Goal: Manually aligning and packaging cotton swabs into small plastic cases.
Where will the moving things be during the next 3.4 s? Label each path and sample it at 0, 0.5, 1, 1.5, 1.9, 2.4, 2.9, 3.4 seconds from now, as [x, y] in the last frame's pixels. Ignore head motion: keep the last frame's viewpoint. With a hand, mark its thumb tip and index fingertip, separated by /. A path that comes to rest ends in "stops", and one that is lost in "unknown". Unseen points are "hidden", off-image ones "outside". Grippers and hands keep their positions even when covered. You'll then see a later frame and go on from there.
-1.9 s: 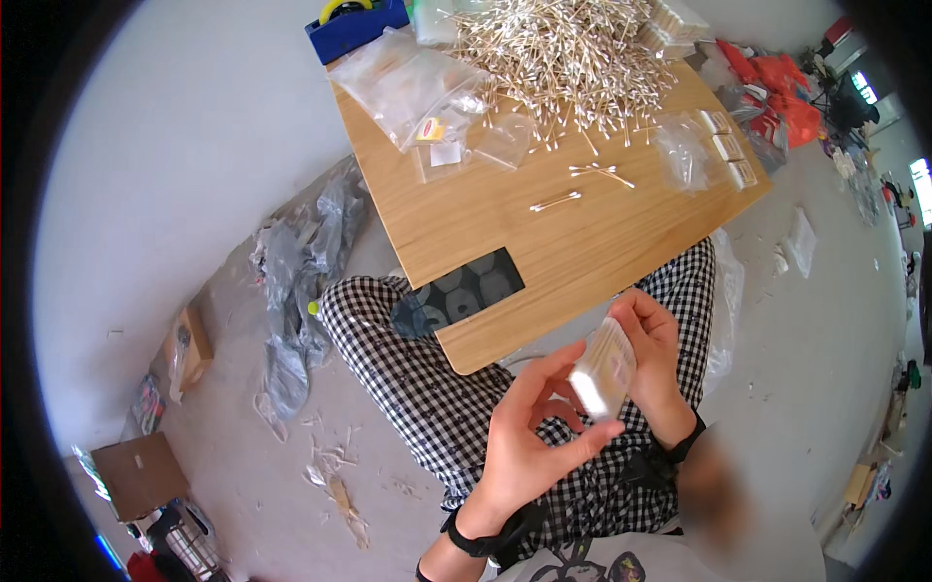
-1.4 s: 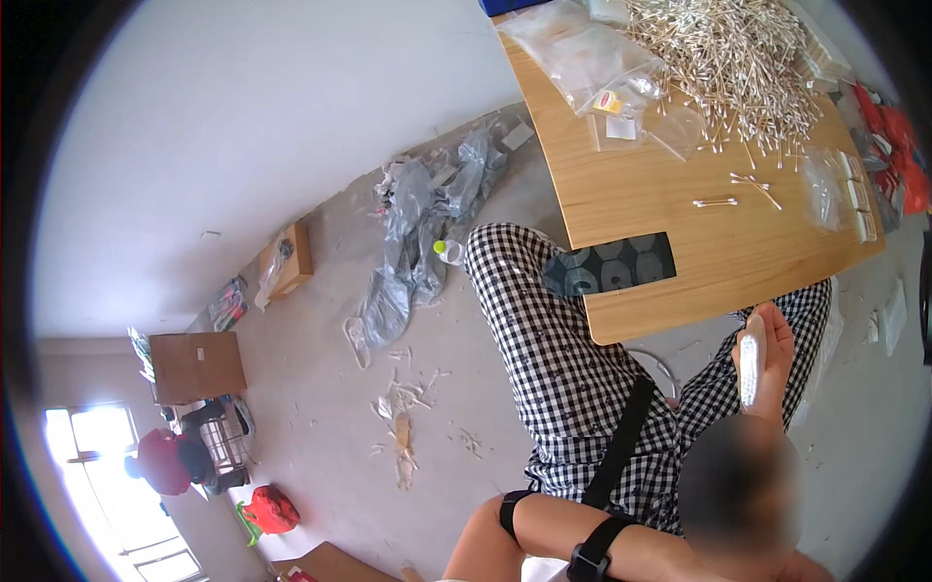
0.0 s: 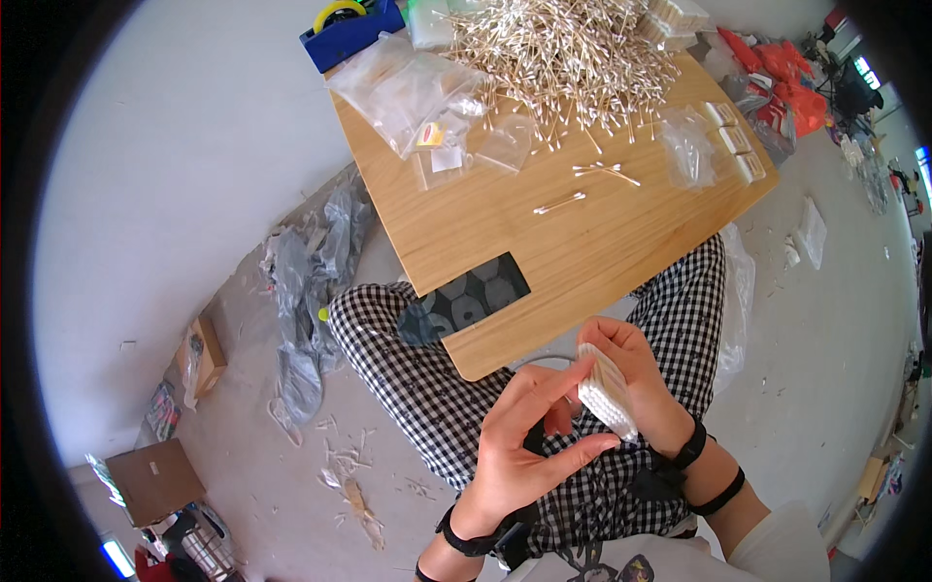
clear zip bag filled with cotton swabs: [606, 393] [582, 385] [581, 377] [587, 384] [589, 354] [594, 365] [552, 333] [594, 371]
left hand: [611, 448]/[588, 364] [569, 399]/[550, 367] [534, 391]/[535, 348] [583, 372]/[579, 334] [544, 359]/[537, 339] [544, 381]/[544, 363] [588, 367]/[584, 354] [588, 393]/[581, 348]
right hand: [593, 328]/[580, 350] [554, 369]/[545, 379] [586, 319]/[578, 337] [568, 353]/[573, 329] [586, 368]/[585, 339] [595, 383]/[598, 337] [575, 366]/[594, 340] [635, 352]/[639, 343]

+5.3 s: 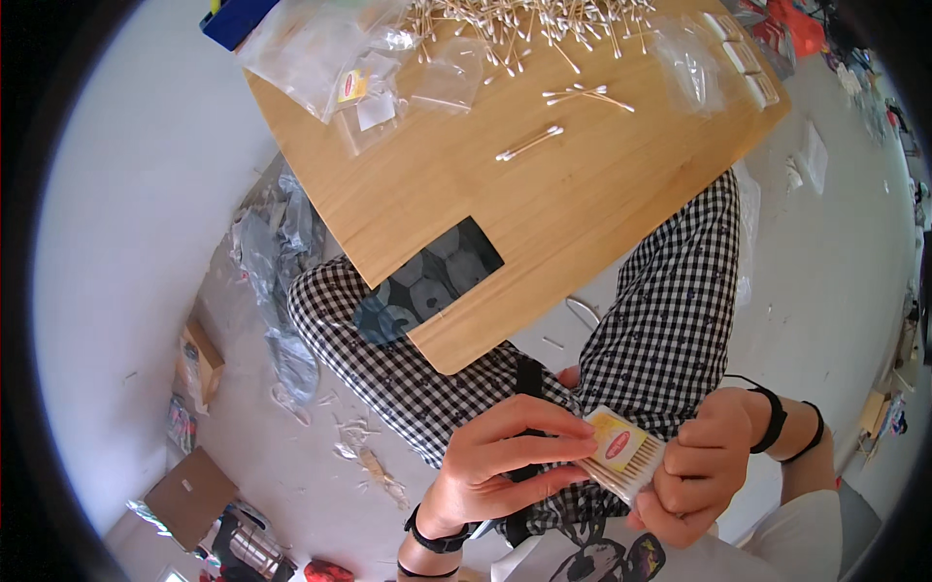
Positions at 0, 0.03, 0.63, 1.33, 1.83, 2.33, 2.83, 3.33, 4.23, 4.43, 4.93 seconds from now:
clear zip bag filled with cotton swabs: [620, 453] [622, 453] [617, 450] [618, 460] [622, 442] [626, 412] [616, 422] [613, 425] [607, 440] [611, 439] [625, 411]
left hand: [582, 477]/[586, 448] [581, 477]/[585, 448] [584, 459]/[609, 435] [595, 463]/[630, 401] [600, 444]/[619, 426] [584, 427]/[595, 408] [576, 413]/[581, 399] [583, 410]/[585, 397] [587, 433]/[599, 419] [591, 432]/[600, 417] [600, 441]/[610, 404]
right hand: [625, 513]/[654, 496] [625, 515]/[653, 499] [622, 476]/[640, 437] [617, 467]/[630, 436] [635, 438]/[646, 418] [631, 393]/[644, 386] [614, 398]/[622, 388] [625, 374]/[632, 368] [614, 416]/[627, 401] [622, 412]/[635, 400] [648, 369]/[657, 363]

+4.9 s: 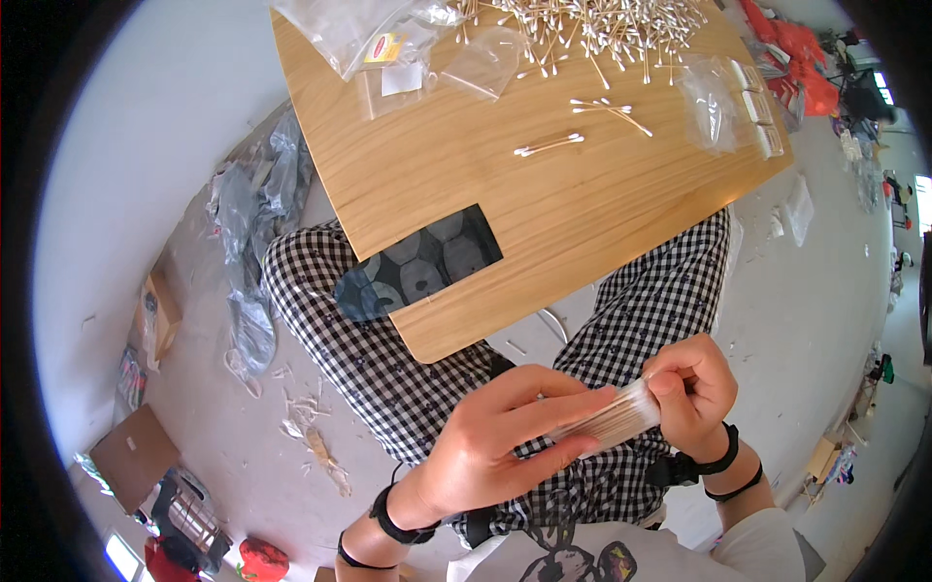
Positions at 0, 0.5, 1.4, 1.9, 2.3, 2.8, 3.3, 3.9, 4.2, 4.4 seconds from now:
clear zip bag filled with cotton swabs: [612, 418] [614, 411] [609, 406] [607, 413] [608, 410] [607, 413] [609, 407] [608, 349] stops
left hand: [583, 446]/[600, 409] [575, 436]/[554, 402] [569, 416]/[565, 402] [569, 427]/[567, 412] [567, 417]/[563, 404] [562, 428]/[562, 408] [583, 443]/[591, 393] [567, 377]/[572, 342] [579, 380]/[575, 343] [579, 380]/[568, 338]
right hand: [638, 379]/[646, 375] [658, 370]/[664, 368] [632, 380]/[643, 380] [628, 390]/[642, 382] [622, 394]/[644, 383] [634, 382]/[640, 380] [647, 389]/[661, 374] [643, 343]/[647, 330] [650, 339]/[649, 328] [652, 339]/[648, 320]

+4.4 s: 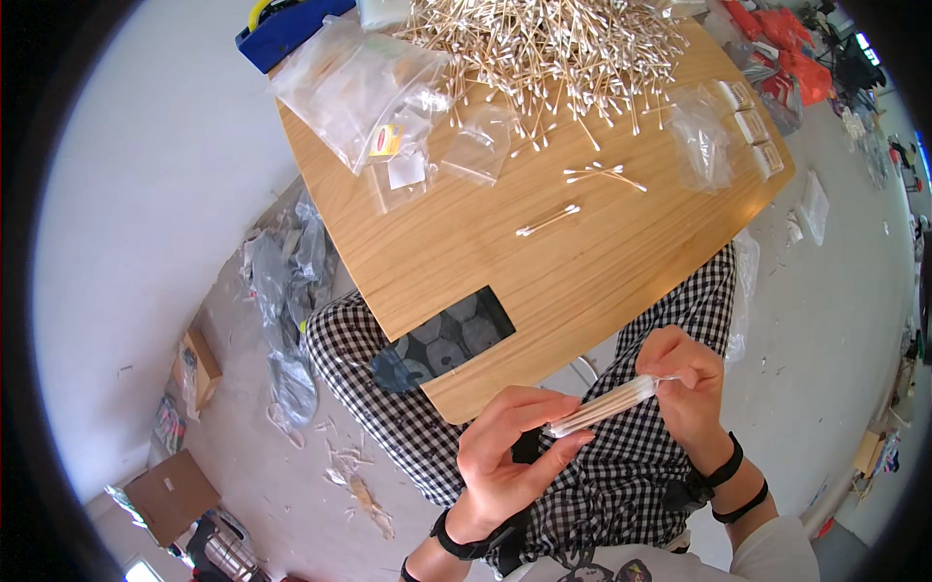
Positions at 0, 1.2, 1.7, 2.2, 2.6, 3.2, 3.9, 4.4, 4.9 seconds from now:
clear zip bag filled with cotton swabs: [604, 406] [629, 429] [628, 435] [637, 445] [609, 429] [562, 334] [574, 335] [535, 355] [556, 347]
left hand: [583, 435]/[569, 402] [571, 451]/[589, 427] [573, 456]/[576, 443] [584, 482]/[570, 458] [599, 442]/[601, 400] [556, 349]/[557, 317] [556, 340]/[557, 328] [532, 343]/[535, 332] [540, 339]/[541, 334]
right hand: [649, 392]/[645, 376] [627, 355]/[622, 378] [636, 358]/[632, 379] [677, 407]/[687, 404] [613, 457]/[629, 422] [582, 331]/[583, 326] [588, 335]/[594, 331] [561, 337]/[568, 333] [576, 339]/[578, 333]

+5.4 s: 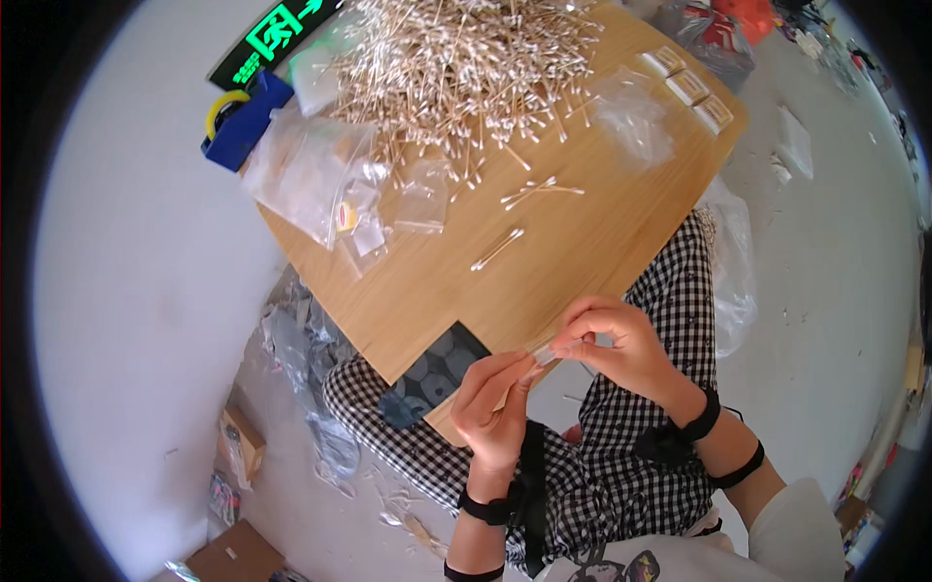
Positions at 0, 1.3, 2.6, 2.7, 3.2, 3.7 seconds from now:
clear zip bag filled with cotton swabs: [545, 358] [523, 426] [517, 409] [508, 400] [572, 389] [605, 396]
left hand: [532, 369]/[526, 361] [505, 436]/[498, 433] [457, 410]/[468, 402] [481, 411]/[476, 406] [557, 407]/[548, 388] [522, 384]/[516, 354]

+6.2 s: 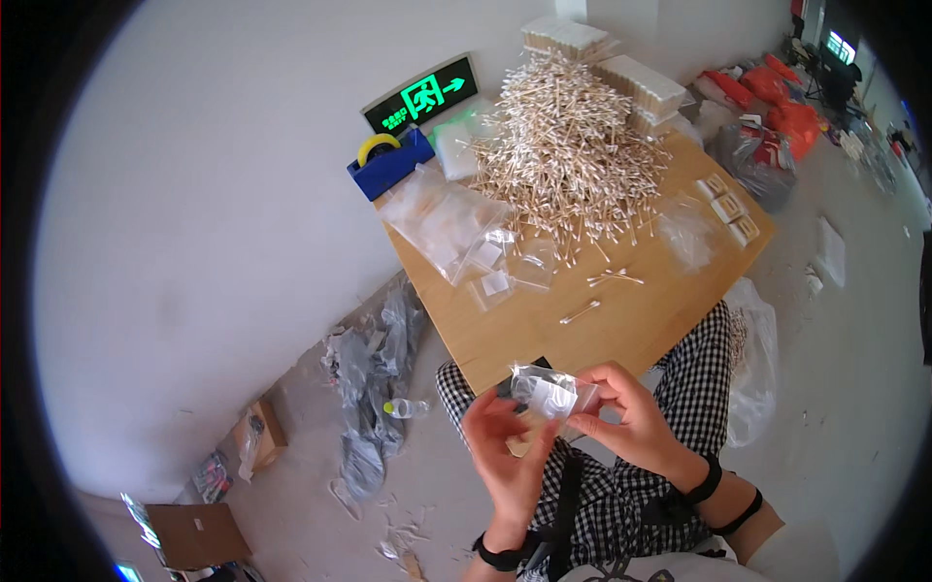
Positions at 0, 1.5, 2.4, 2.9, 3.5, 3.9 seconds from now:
empty clear zip bag with yellow label: [550, 394] [564, 444] [568, 440] [576, 437] [581, 440] [580, 456]
left hand: [534, 424]/[499, 400] [568, 454]/[569, 458] [554, 440]/[553, 435] [540, 438]/[544, 437] [553, 452]/[519, 416] [595, 477]/[574, 428]
right hand: [571, 419]/[579, 381] [579, 443]/[577, 430] [585, 449]/[584, 438] [597, 436]/[597, 434] [596, 443]/[603, 442] [589, 454]/[599, 452]

